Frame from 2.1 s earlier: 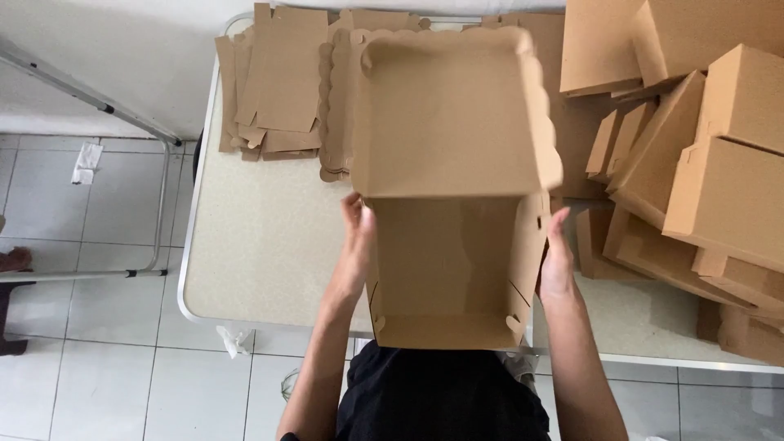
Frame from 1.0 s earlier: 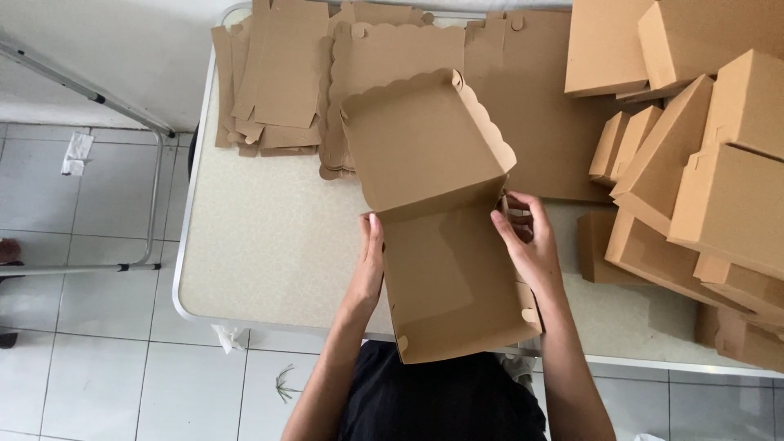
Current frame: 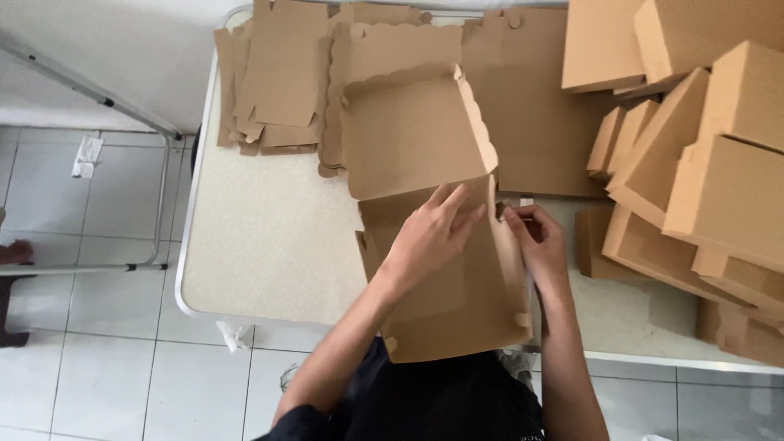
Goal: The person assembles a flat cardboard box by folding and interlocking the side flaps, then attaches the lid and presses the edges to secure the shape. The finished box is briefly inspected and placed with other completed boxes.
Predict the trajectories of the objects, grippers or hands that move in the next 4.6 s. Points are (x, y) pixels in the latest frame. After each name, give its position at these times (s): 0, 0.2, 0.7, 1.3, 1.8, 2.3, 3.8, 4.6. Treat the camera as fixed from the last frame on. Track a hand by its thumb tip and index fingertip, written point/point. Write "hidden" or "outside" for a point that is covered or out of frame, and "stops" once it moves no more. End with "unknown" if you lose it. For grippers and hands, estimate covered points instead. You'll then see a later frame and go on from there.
brown cardboard box with scalloped hinged lid: (425, 206) (427, 208) (436, 230) (435, 225) (434, 228) (438, 228) (449, 227) (451, 220)
left hand: (481, 217)/(475, 198) (500, 199)/(503, 180) (505, 226)/(505, 214) (495, 225)/(499, 198) (501, 230)/(505, 202) (502, 243)/(508, 203) (508, 252)/(513, 230) (393, 208)/(381, 192)
right hand: (507, 209)/(506, 216) (507, 213)/(504, 221) (513, 207)/(505, 217) (513, 214)/(504, 219) (507, 215)/(504, 222) (509, 214)/(506, 223) (517, 213)/(520, 222) (528, 209)/(529, 216)

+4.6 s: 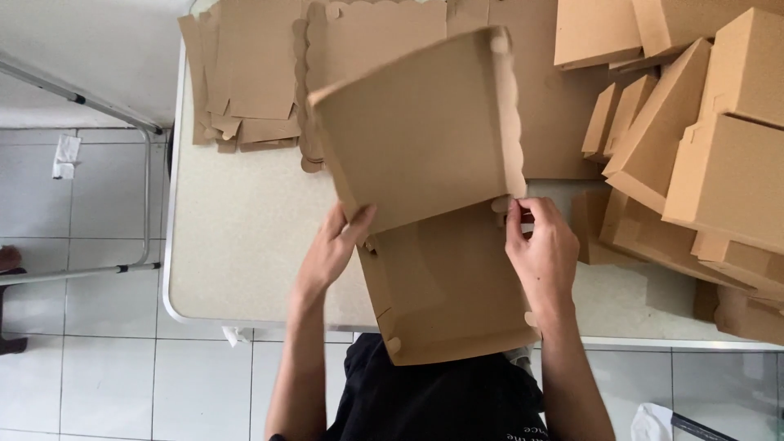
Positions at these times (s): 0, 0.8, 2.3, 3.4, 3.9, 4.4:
brown cardboard box with scalloped hinged lid: (437, 218) (440, 221) (446, 204) (445, 212) (446, 216) (440, 206)
left hand: (375, 210)/(363, 191) (376, 231)/(376, 205) (399, 157)/(362, 157) (388, 191)/(375, 178) (369, 194)/(366, 185) (374, 231)/(363, 205)
right hand: (516, 203)/(517, 209) (501, 195)/(510, 202) (488, 139)/(508, 149) (495, 178)/(508, 176) (488, 186)/(531, 154) (478, 231)/(532, 183)

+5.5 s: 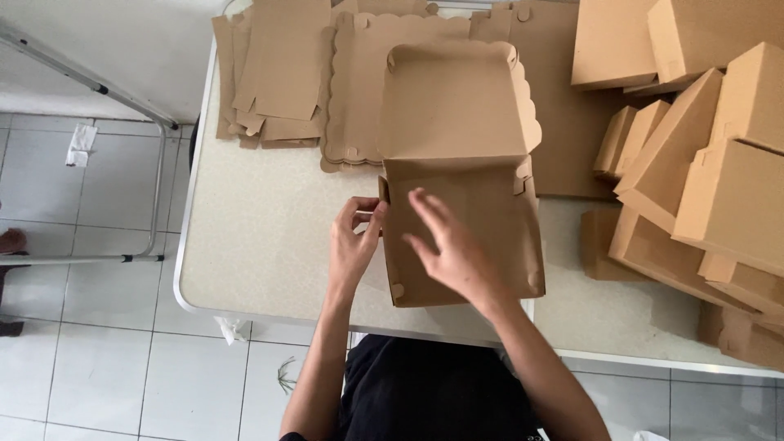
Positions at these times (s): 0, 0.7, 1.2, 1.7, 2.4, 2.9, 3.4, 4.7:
brown cardboard box with scalloped hinged lid: (459, 175) (473, 178) (386, 189) (399, 195) (426, 215) (423, 211) (425, 212) (435, 213)
left hand: (384, 204)/(380, 203) (375, 193)/(387, 190) (400, 266)/(396, 229) (431, 275)/(437, 267) (493, 257)/(481, 249) (480, 236)/(471, 234) (483, 236)/(475, 231) (504, 225)/(496, 227)
right hand: (408, 245)/(408, 194) (394, 240)/(399, 191) (420, 280)/(404, 279) (481, 238)/(464, 237) (491, 222)/(503, 190) (494, 236)/(519, 205) (494, 238)/(518, 203) (515, 226)/(514, 215)

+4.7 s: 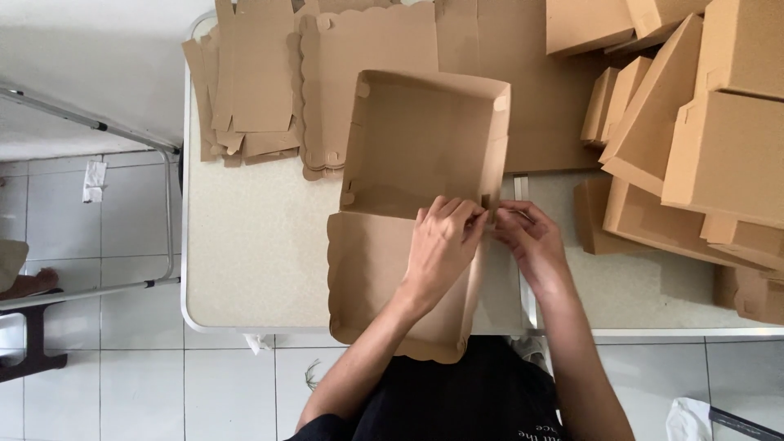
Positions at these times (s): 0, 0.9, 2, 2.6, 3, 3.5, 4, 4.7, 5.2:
left hand: (485, 218)/(478, 221) (482, 219)/(484, 213) (479, 218)/(485, 204) (456, 237)/(454, 219) (457, 223)/(460, 224) (458, 182)/(471, 162) (478, 160)/(495, 160) (479, 178)/(487, 175) (487, 180)/(491, 177)
right hand: (499, 216)/(498, 204) (493, 224)/(506, 195) (491, 220)/(512, 163) (500, 199)/(510, 139) (491, 189)/(499, 170) (490, 188)/(497, 172) (488, 189)/(496, 177) (490, 191)/(504, 166) (487, 186)/(508, 164)

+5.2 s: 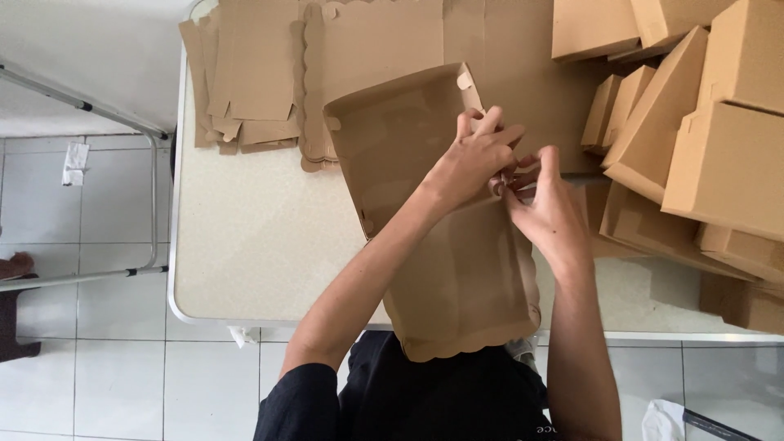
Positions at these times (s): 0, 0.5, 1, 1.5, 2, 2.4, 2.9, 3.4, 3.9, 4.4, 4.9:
brown cardboard box with scalloped hinged lid: (435, 214) (435, 216) (435, 214) (439, 216) (425, 197) (434, 210) (476, 173) (459, 171) (443, 186) (436, 211) (443, 233)
left hand: (496, 182)/(502, 179) (494, 184)/(495, 188) (488, 191)/(499, 186) (501, 183)/(509, 186) (489, 149)/(493, 152) (449, 135)/(456, 129) (420, 119)/(417, 114) (385, 164)/(376, 144) (353, 179)/(364, 158) (366, 259)/(363, 208) (356, 280)/(367, 234)
right hand: (501, 187)/(524, 166) (503, 191)/(523, 162) (510, 198)/(521, 167) (513, 198)/(525, 170) (511, 251)/(537, 231) (654, 291)/(599, 218) (570, 267)/(569, 212) (507, 197)/(540, 146) (517, 204)/(530, 178) (484, 281)/(506, 209) (495, 236)/(501, 223)

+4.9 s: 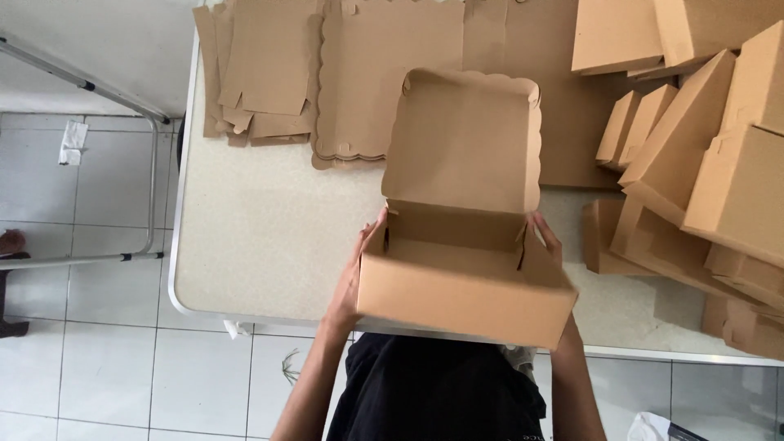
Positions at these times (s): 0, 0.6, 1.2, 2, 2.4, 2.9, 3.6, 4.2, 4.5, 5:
brown cardboard box with scalloped hinged lid: (463, 223) (472, 192) (493, 199) (465, 210) (461, 209) (465, 205) (464, 224) (461, 239) (460, 244) (455, 251)
left hand: (376, 264)/(388, 219) (395, 248)/(398, 224) (418, 262)/(404, 211) (409, 240)/(385, 258) (411, 246)/(379, 158) (387, 169)/(387, 151) (387, 167)/(395, 158) (388, 174)/(398, 169) (384, 179)/(396, 179) (387, 197)/(405, 176)
right hand: (513, 230)/(519, 218) (527, 268)/(545, 235) (535, 270)/(539, 299) (516, 245)/(538, 218) (542, 213)/(544, 253) (565, 176)/(556, 177) (533, 143)/(541, 139) (538, 156)/(525, 146) (527, 164)/(522, 168) (507, 175)/(516, 166)

